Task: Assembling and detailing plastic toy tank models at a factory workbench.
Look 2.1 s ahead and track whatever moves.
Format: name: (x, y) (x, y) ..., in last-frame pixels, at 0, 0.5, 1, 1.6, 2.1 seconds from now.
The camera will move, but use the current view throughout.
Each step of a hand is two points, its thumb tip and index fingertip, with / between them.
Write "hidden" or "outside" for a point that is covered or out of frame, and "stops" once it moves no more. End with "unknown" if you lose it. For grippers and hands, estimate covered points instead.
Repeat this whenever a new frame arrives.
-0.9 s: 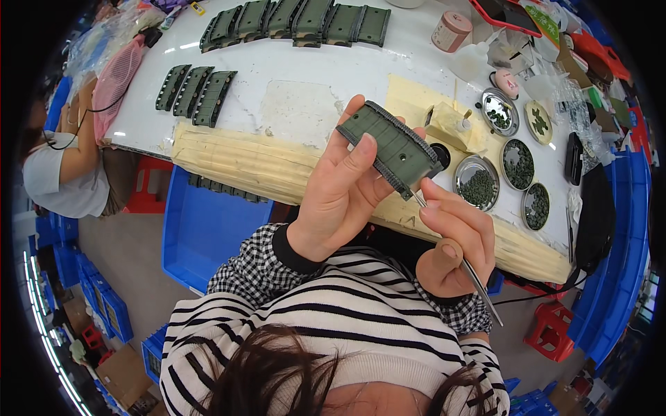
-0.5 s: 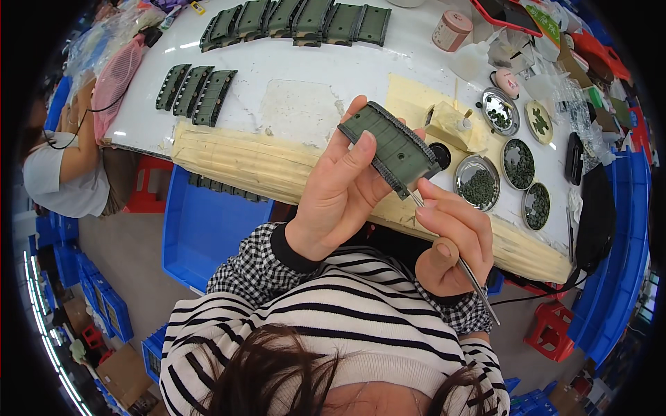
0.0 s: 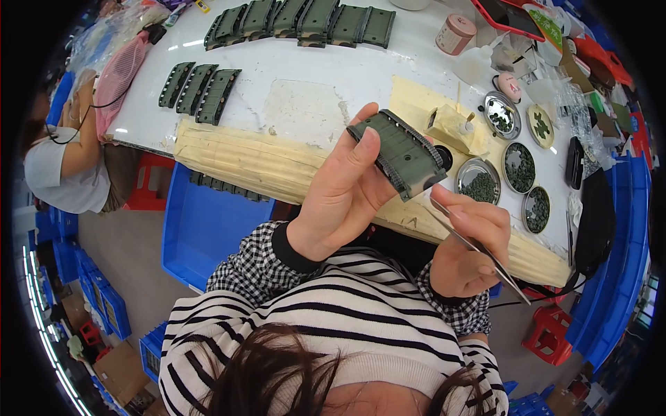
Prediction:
green toy tank hull panel: (399, 153) (393, 119) (370, 119) (326, 109) (319, 104)
metal tweezers: (481, 250) (499, 247) (547, 314) hidden hidden
left hand: (356, 124)/(388, 108) (341, 91)/(402, 117) (324, 95)/(378, 114) (296, 95)/(348, 105) (287, 91)/(342, 100)
right hand: (477, 260)/(454, 213) (517, 268)/(480, 203) (541, 282)/(531, 260) (424, 323)/(416, 314) (425, 328)/(416, 315)

